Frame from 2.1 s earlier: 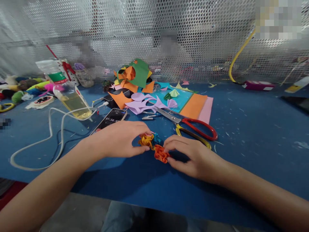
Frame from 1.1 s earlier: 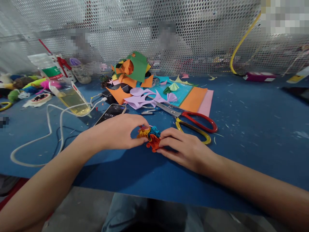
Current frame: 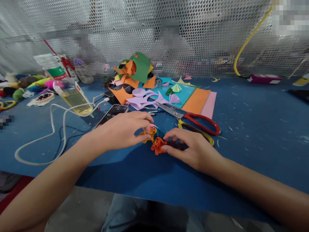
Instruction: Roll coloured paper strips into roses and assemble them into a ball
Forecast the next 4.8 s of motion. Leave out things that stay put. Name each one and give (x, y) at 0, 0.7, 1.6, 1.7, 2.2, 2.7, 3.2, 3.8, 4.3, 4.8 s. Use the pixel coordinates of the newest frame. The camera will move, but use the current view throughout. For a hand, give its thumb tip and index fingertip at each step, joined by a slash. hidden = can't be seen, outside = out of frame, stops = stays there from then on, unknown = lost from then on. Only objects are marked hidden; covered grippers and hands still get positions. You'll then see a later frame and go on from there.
orange paper rose: (159, 146) (164, 147) (173, 149) (173, 148) (176, 148) (186, 143) (176, 144) (179, 139) (179, 150) (175, 142)
yellow, blue and pink paper rose cluster: (152, 133) (152, 132) (152, 132) (152, 132) (152, 132) (152, 132) (153, 127) (162, 122) (163, 119) (165, 125)
left hand: (149, 135)/(147, 135) (159, 147)/(158, 141) (170, 145)/(171, 140) (171, 144)/(172, 142) (170, 144)/(171, 144) (155, 150)/(150, 152) (152, 139)/(146, 133) (160, 125)/(156, 127) (159, 121)/(156, 125) (161, 131)/(158, 138)
right hand: (163, 147)/(164, 141) (169, 149)/(169, 148) (169, 145)/(174, 152) (170, 145)/(174, 151) (171, 141)/(169, 143) (175, 134)/(176, 140) (169, 133)/(166, 137) (172, 130)/(167, 132) (175, 134)/(176, 143) (172, 130)/(171, 137)

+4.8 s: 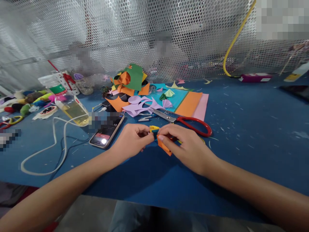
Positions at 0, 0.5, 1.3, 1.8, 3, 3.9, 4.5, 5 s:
orange paper rose: (164, 146) (164, 146) (163, 150) (168, 149) (171, 147) (172, 152) stops
yellow, blue and pink paper rose cluster: (154, 131) (155, 132) (156, 129) (157, 132) (159, 133) (160, 135) (164, 137) (165, 135)
left hand: (152, 136)/(149, 143) (153, 135)/(154, 138) (155, 126)/(154, 125) (156, 128)/(156, 123) (162, 138)/(163, 133) (164, 141)/(168, 136) (166, 143)/(164, 134) (166, 144)/(168, 138)
right hand: (161, 136)/(160, 142) (161, 136)/(161, 141) (160, 142)/(158, 146) (166, 140)/(163, 145) (167, 135)/(165, 139) (170, 139)/(166, 144) (170, 136)/(167, 135) (172, 139)/(172, 146)

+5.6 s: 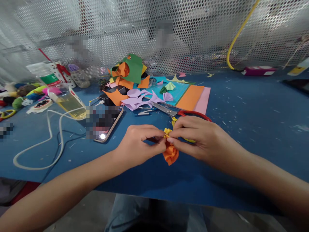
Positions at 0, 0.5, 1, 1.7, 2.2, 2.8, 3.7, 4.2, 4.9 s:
orange paper rose: (170, 153) (173, 153) (171, 151) (166, 153) (167, 155) (168, 152) (175, 153) (173, 147) (154, 155)
yellow, blue and pink paper rose cluster: (167, 134) (167, 134) (165, 132) (161, 135) (161, 136) (162, 135) (164, 134) (164, 130) (148, 141)
left hand: (164, 140)/(167, 143) (166, 141)/(167, 142) (167, 142)/(165, 143) (163, 144)/(163, 145) (164, 146)/(164, 148) (164, 145)/(164, 147) (170, 149)/(167, 145) (172, 155)/(167, 143) (151, 128)/(157, 128)
right hand: (171, 138)/(170, 143) (171, 137)/(170, 144) (173, 139)/(171, 142) (168, 143)/(165, 146) (167, 146)/(166, 149) (170, 141)/(167, 143) (172, 141)/(171, 146) (174, 135)/(170, 136) (178, 139)/(170, 139)

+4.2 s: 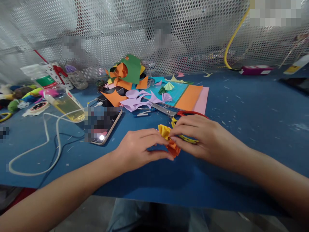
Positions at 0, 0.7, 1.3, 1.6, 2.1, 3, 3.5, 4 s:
orange paper rose: (173, 149) (155, 157) (155, 157) (155, 157) (155, 157) (155, 157) (155, 157) (169, 149)
yellow, blue and pink paper rose cluster: (164, 132) (147, 144) (146, 146) (148, 144) (155, 137) (156, 134) (159, 136) (164, 136)
left hand: (173, 157)/(168, 145) (150, 130)/(157, 129) (138, 136)/(138, 138) (140, 135)/(143, 136) (150, 133)/(150, 130) (152, 123)/(152, 123) (155, 136)/(159, 136) (159, 144)/(158, 141)
right hand: (174, 137)/(170, 138) (178, 140)/(170, 141) (168, 146)/(154, 145) (163, 146)/(157, 141) (168, 140)/(159, 133) (169, 136)/(164, 133) (165, 152)/(163, 145) (166, 148)/(167, 145)

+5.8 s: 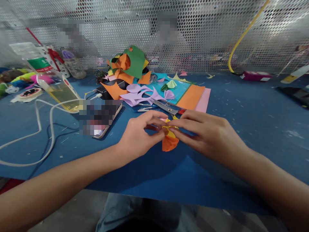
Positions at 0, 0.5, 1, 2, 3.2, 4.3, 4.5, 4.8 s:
orange paper rose: (169, 143) (169, 143) (178, 158) (170, 152) (174, 151) (172, 150) (172, 152) (173, 153)
yellow, blue and pink paper rose cluster: (168, 129) (174, 132) (176, 140) (168, 132) (168, 143) (168, 140) stops
left hand: (163, 132)/(167, 120) (168, 130)/(167, 130) (174, 156)/(179, 147) (167, 140)/(166, 142) (171, 139)/(177, 136) (170, 137)/(175, 134) (171, 139)/(174, 137) (172, 140)/(176, 138)
right hand: (174, 128)/(167, 126) (175, 126)/(175, 132) (174, 132)/(181, 140) (174, 136)/(174, 142) (174, 134)/(177, 142) (177, 134)/(174, 140) (177, 134)/(174, 141) (178, 136)/(176, 144)

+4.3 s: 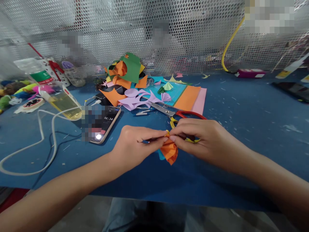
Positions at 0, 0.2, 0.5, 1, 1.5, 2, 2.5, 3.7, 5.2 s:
orange paper rose: (169, 152) (170, 154) (171, 155) (170, 153) (168, 151) (166, 147) (164, 146) (172, 142) (167, 138)
yellow, blue and pink paper rose cluster: (165, 142) (166, 143) (167, 142) (166, 133) (163, 129) (161, 128) (162, 132) (163, 125) (166, 119)
left hand: (167, 139)/(170, 136) (167, 141)/(170, 138) (168, 142)/(172, 139) (168, 142)/(169, 143) (166, 141)/(163, 143) (165, 137)/(166, 139) (170, 144)/(162, 145) (163, 139)/(165, 138) (157, 134)/(165, 131)
right hand: (173, 136)/(171, 142) (173, 136)/(171, 143) (173, 138)/(173, 145) (173, 140)/(168, 144) (172, 141)/(170, 144) (173, 138)/(170, 137) (169, 144)/(166, 146) (182, 129)/(173, 129) (176, 130)/(169, 109)

